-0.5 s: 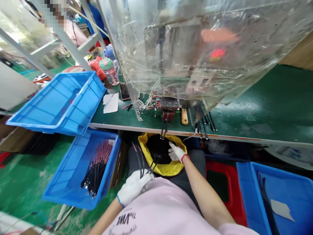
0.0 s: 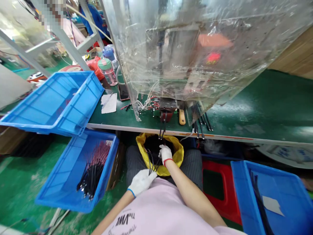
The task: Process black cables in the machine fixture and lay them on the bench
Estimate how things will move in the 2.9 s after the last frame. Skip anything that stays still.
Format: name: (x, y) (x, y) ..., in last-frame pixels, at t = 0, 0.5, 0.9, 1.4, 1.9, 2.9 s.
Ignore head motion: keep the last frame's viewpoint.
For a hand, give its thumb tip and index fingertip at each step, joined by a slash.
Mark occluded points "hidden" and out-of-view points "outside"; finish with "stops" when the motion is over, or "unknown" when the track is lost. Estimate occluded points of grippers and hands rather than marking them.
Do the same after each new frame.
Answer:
bunch of short black cables: (152, 165) (125, 172) (144, 137) (153, 132) (150, 134) (148, 150)
curved black cables: hidden hidden hidden (199, 108) (248, 113) hidden
left hand: (155, 172)/(153, 181) (133, 177)/(134, 171) (155, 135)/(155, 129) (171, 136)/(167, 138) (168, 141)/(170, 143) (159, 149)/(162, 149)

